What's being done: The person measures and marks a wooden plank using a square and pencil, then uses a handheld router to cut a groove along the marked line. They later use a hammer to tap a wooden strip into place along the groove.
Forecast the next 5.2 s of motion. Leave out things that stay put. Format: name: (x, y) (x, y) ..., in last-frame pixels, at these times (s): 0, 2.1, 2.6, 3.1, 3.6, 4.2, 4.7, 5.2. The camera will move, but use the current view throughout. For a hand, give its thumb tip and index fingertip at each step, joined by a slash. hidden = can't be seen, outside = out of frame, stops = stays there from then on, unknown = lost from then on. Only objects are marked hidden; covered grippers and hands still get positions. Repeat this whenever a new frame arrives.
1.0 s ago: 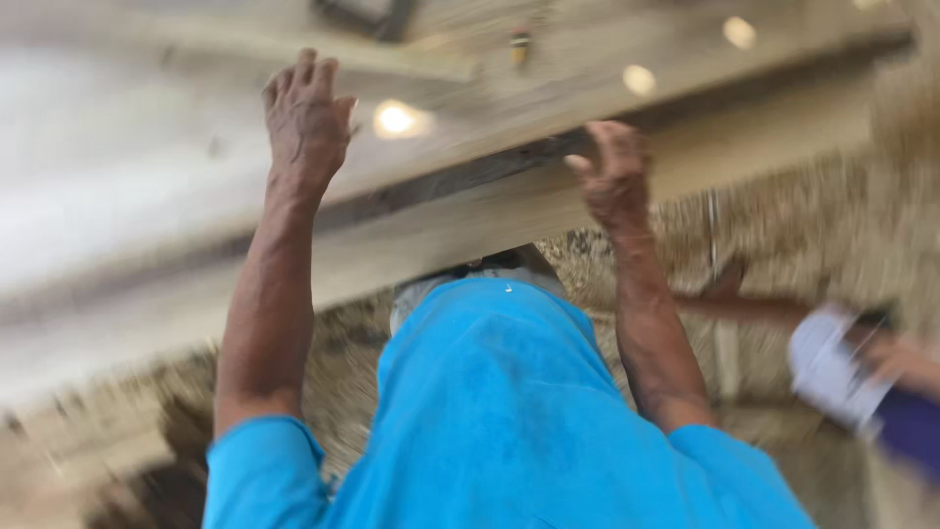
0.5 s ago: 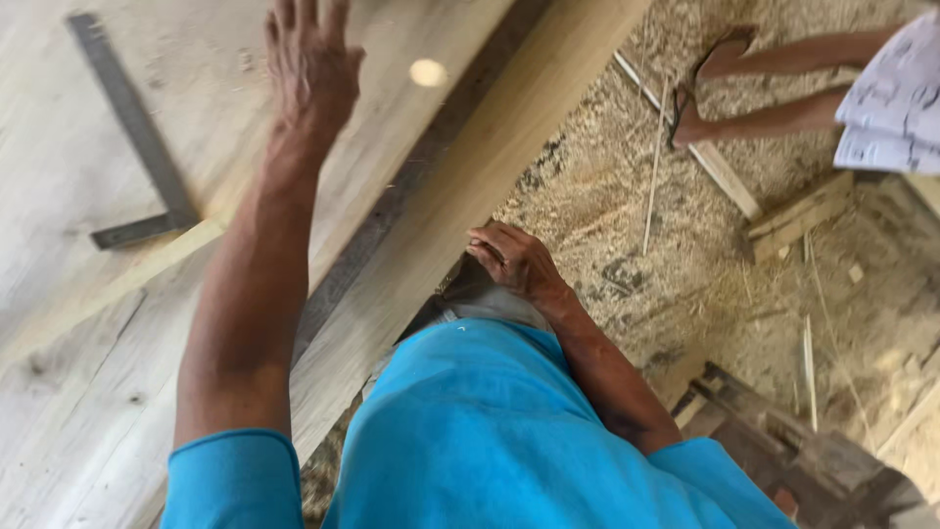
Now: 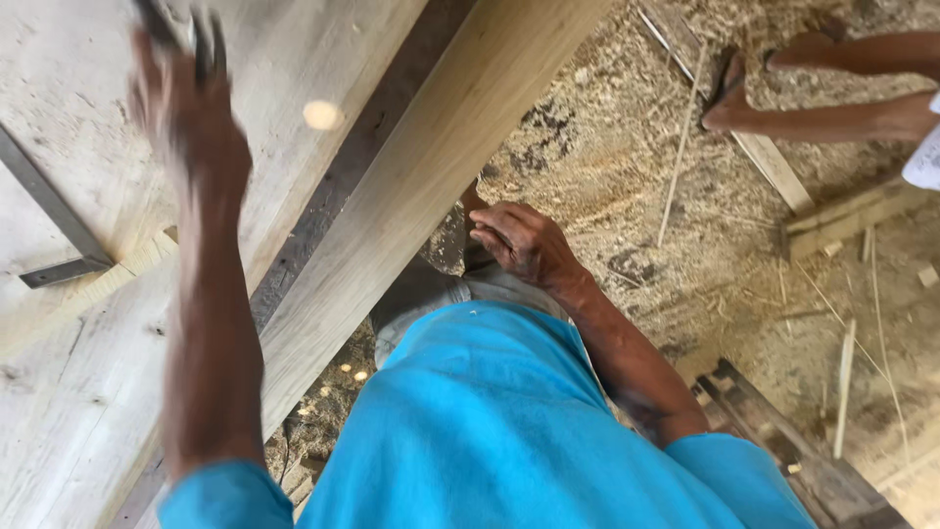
claw hammer with dark handle: (173, 37) (548, 238) (545, 238) (599, 184) (629, 75) (250, 289) (158, 415) outside
right hand: (471, 234)/(472, 214) (526, 254)/(541, 262) (528, 258)/(541, 264) (571, 211)/(582, 211) (596, 133)/(603, 114) (277, 310)/(258, 286) (176, 422)/(171, 412) (121, 524)/outside

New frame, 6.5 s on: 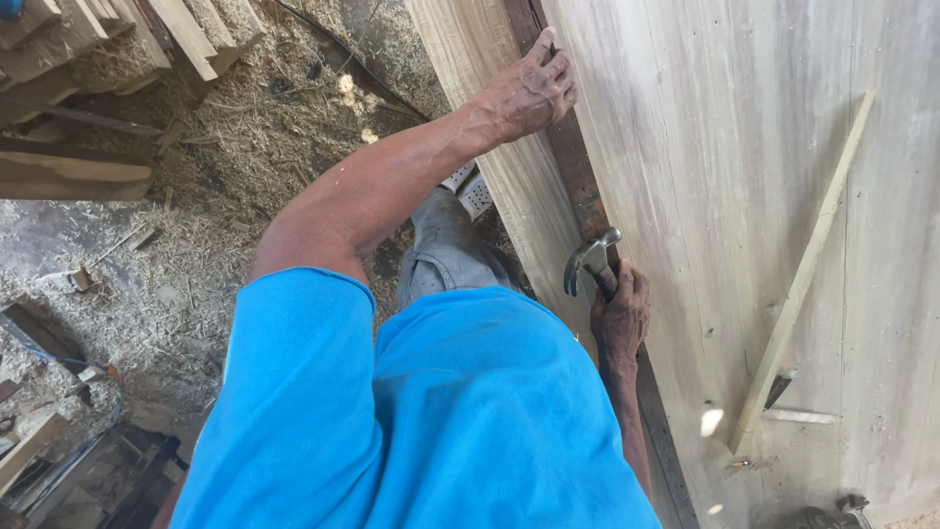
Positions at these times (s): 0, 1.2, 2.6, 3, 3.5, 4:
claw hammer with dark handle: (599, 270) (699, 193) outside outside outside outside
left hand: (548, 94)/(570, 83) (588, 33)/outside (534, 83)/(564, 50) (538, 74)/(568, 50) (537, 78)/(571, 51) (535, 84)/(571, 51)
right hand: (599, 277)/(626, 242) (622, 199)/(638, 194) outside outside outside outside

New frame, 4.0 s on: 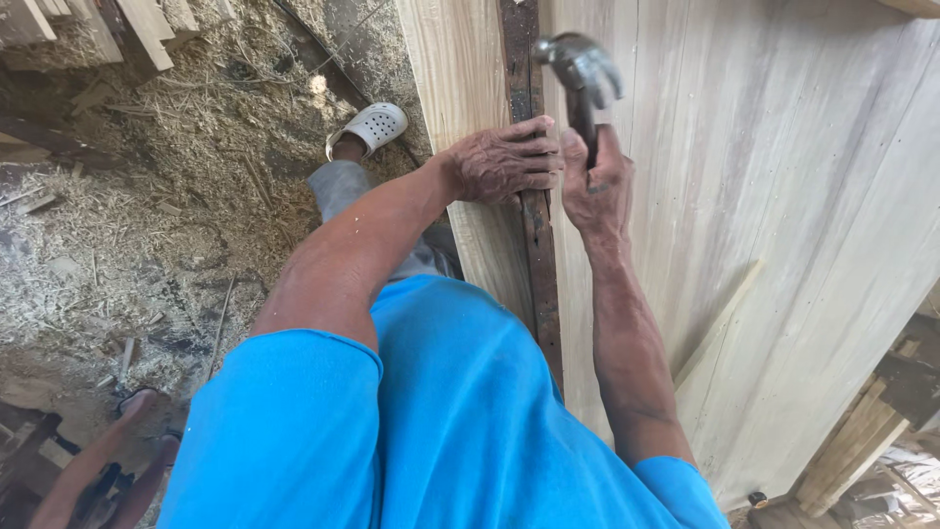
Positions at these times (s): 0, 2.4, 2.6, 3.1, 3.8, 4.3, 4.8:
claw hammer with dark handle: (582, 91) (340, 434) (354, 480) (409, 518) outside outside outside
left hand: (520, 199)/(556, 183) (565, 308)/(594, 287) (563, 417)/(584, 399) unknown
right hand: (568, 120)/(572, 130) (336, 429)/(327, 423) (365, 478)/(359, 472) (418, 514)/(406, 516) outside outside outside

